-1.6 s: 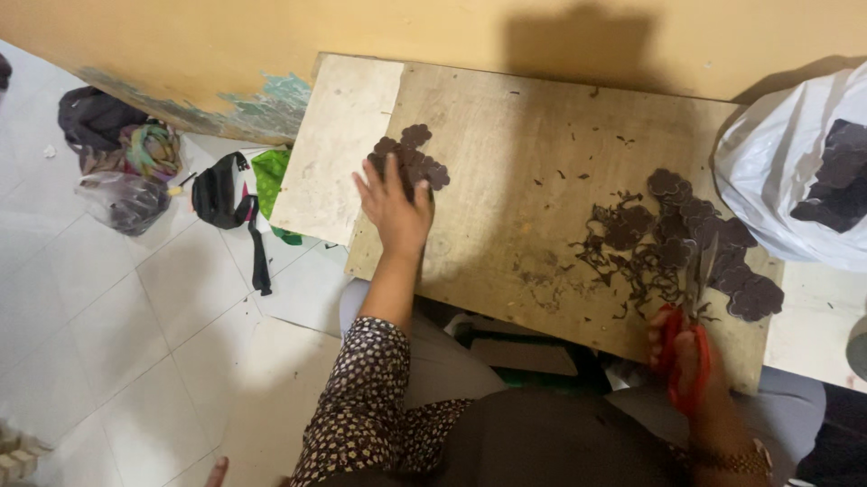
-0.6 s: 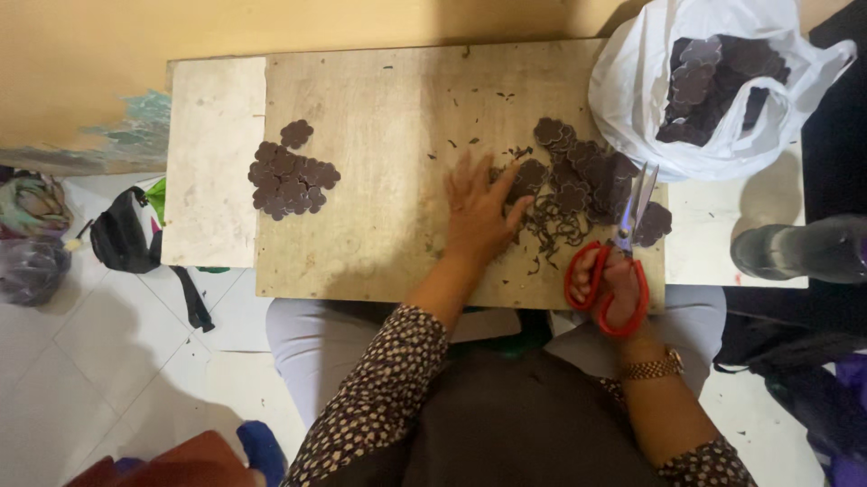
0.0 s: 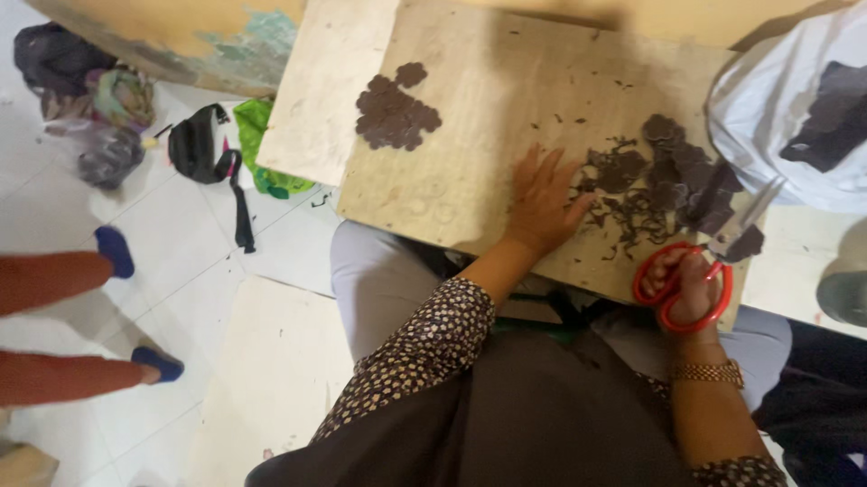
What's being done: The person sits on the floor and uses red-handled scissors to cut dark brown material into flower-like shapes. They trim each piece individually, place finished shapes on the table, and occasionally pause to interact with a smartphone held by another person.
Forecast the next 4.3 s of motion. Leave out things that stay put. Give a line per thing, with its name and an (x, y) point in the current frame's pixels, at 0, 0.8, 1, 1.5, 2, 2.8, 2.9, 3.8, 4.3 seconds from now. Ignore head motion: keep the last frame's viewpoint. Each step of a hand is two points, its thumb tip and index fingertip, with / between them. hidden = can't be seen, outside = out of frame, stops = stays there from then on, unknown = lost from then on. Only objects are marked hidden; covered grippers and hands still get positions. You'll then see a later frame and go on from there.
left hand: (597, 192)/(583, 153) (587, 191)/(581, 156) (566, 182)/(576, 153) (562, 182)/(572, 159) (569, 186)/(570, 158) (602, 209)/(583, 157) (601, 208)/(584, 158) (589, 193)/(585, 169) (612, 180)/(610, 160)
right hand: (695, 239)/(665, 252) (679, 238)/(659, 251) (671, 236)/(654, 254) (672, 244)/(657, 259) (667, 243)/(656, 253) (665, 235)/(651, 251) (664, 237)/(652, 251) (663, 242)/(656, 253) (659, 242)/(651, 255)

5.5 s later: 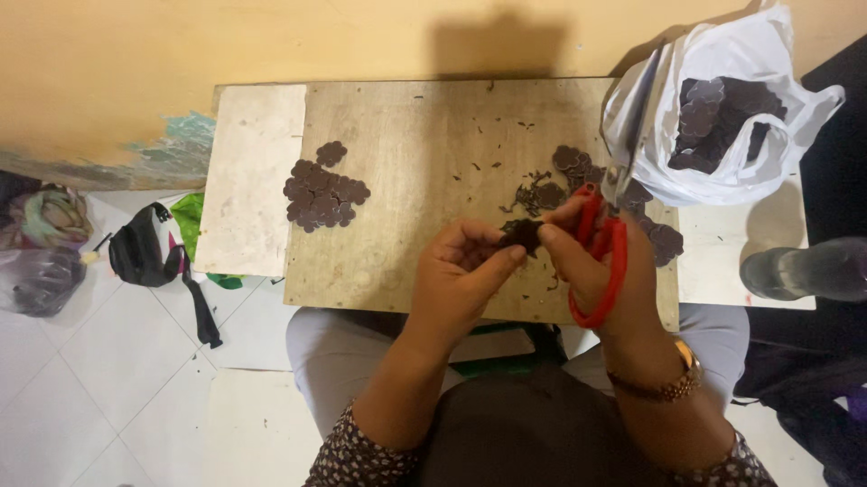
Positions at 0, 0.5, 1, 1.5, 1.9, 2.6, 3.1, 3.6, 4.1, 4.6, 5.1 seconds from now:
red-handled scissors: (611, 198) (636, 222) (632, 220) (608, 228) (611, 230) (520, 290) (522, 288) (524, 291) (525, 293) stops
dark brown flower cutout: (522, 237) (521, 249) (522, 255) (515, 249) (514, 248) (478, 232) (487, 234) stops
left hand: (514, 251)/(507, 235) (482, 237)/(473, 218) (516, 252)/(522, 227) (505, 257)/(522, 273) (510, 258)/(517, 245) (477, 234)/(477, 234) (487, 239)/(485, 238) stops
right hand: (550, 233)/(558, 220) (552, 259)/(578, 247) (548, 256)/(575, 243) (537, 259)/(558, 253) (542, 261)/(560, 255) (507, 323)/(498, 304) (523, 318)/(500, 304) (525, 317)/(511, 319) (525, 320)/(512, 322) (525, 320)/(513, 319) (523, 317)/(519, 323)

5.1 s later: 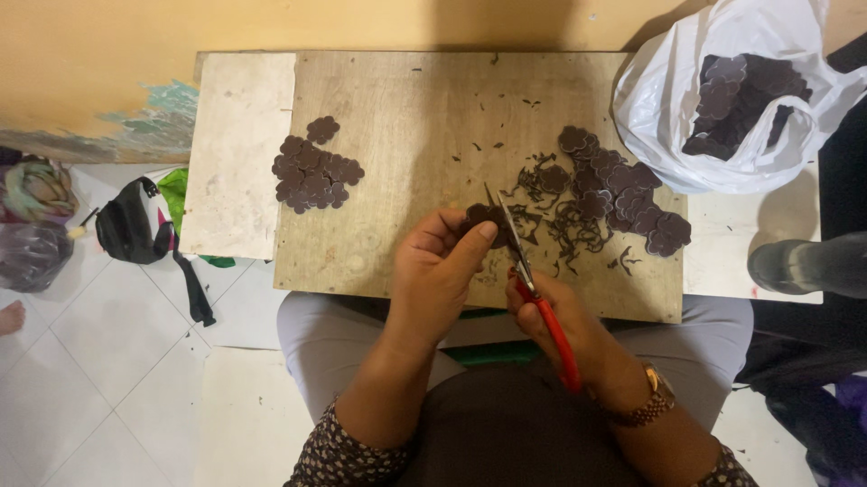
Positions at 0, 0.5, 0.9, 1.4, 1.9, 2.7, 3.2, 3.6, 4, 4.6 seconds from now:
left hand: (484, 229)/(486, 224) (483, 224)/(488, 214) (490, 235)/(479, 213) (492, 240)/(475, 215) (487, 246)/(463, 212) stops
right hand: (523, 308)/(518, 314) (523, 306)/(515, 310) (521, 315)/(503, 300) (514, 309)/(509, 309) (516, 320)/(509, 309) (516, 318)/(516, 312) (522, 331)/(506, 302) (521, 322)/(517, 311) (528, 334)/(503, 309) (521, 326)/(511, 306)

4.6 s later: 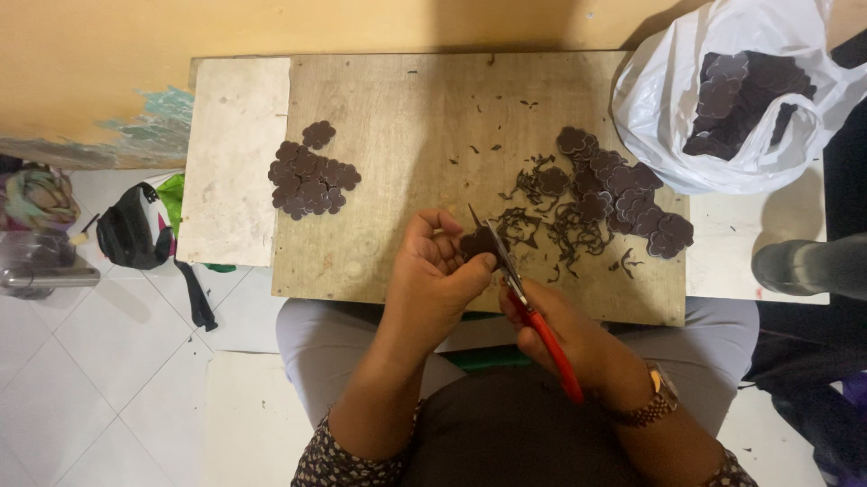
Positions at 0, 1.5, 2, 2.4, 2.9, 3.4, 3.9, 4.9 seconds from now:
red-handled scissors: (522, 298) (529, 300) (533, 298) (534, 297) (540, 305) (537, 304) (539, 304) (533, 295)
dark brown flower cutout: (480, 245) (492, 249) (500, 250) (500, 251) (504, 257) (500, 259) (505, 266) (505, 265)
left hand: (487, 257)/(463, 226) (497, 258)/(492, 244) (503, 258)/(503, 252) (504, 259)/(506, 247) (503, 260)/(504, 257) (499, 261)/(499, 255) (509, 265)/(511, 257) (501, 256)/(503, 250)
right hand: (521, 340)/(511, 317) (535, 347)/(501, 300) (549, 343)/(493, 295) (540, 340)/(501, 282) (571, 347)/(498, 310) (554, 352)/(502, 304) (556, 347)/(509, 317) (541, 332)/(517, 313)

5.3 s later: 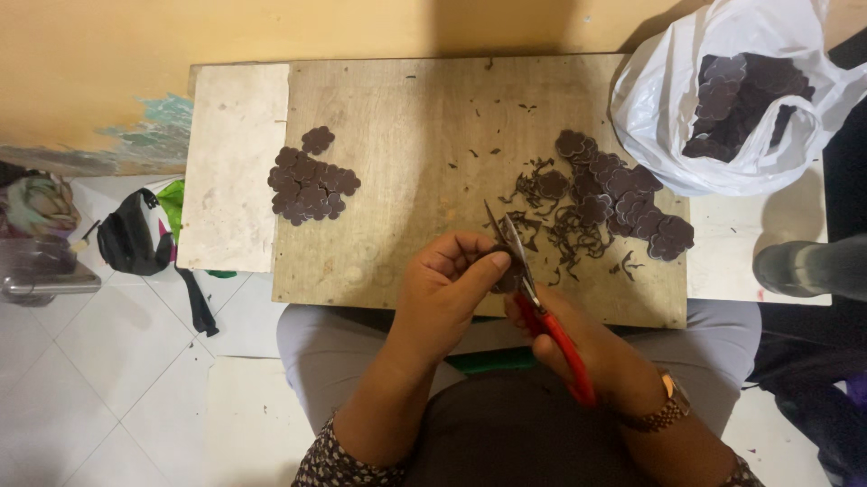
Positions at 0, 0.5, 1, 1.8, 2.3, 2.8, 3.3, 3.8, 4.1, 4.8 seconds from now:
dark brown flower cutout: (504, 268) (499, 272) (480, 259) (487, 258) (475, 257) (469, 246) stops
left hand: (498, 258)/(502, 254) (494, 262)/(497, 261) (486, 257)/(486, 249) (491, 253)/(493, 254) (490, 257)/(498, 239) (478, 252)/(480, 237) (481, 253)/(471, 225) (486, 255)/(467, 221) (487, 257)/(464, 222) (481, 260)/(453, 222)
right hand: (541, 348)/(510, 317) (534, 331)/(533, 333) (536, 325)/(524, 318) (521, 326)/(503, 319) (528, 317)/(517, 323) (521, 332)/(506, 315) (518, 342)/(506, 322) (519, 335)/(507, 324) (522, 337)/(519, 331) (518, 344)/(518, 332)

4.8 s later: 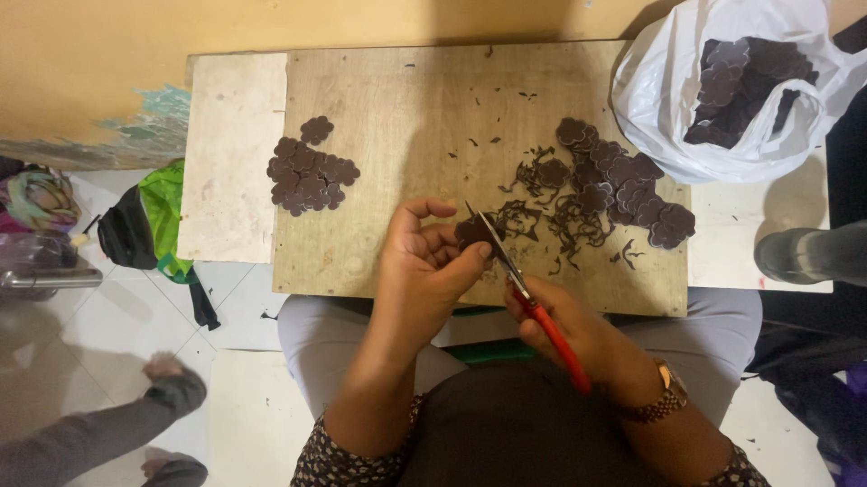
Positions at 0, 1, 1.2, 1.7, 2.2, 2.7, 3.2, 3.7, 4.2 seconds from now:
dark brown flower cutout: (474, 235) (491, 247) (495, 249) (497, 248) (493, 246) (493, 247) (496, 251) stops
left hand: (482, 246)/(453, 208) (494, 255)/(491, 250) (498, 257)/(495, 253) (501, 254)/(503, 247) (499, 253)/(496, 242) (499, 255)/(496, 247) (500, 258)/(500, 252) (505, 263)/(505, 254) (507, 258)/(509, 252)
right hand: (520, 331)/(519, 319) (535, 338)/(501, 306) (539, 342)/(499, 306) (533, 337)/(505, 301) (529, 341)/(502, 298) (527, 340)/(497, 285) (551, 349)/(496, 309) (549, 349)/(499, 303) (544, 338)/(501, 295)

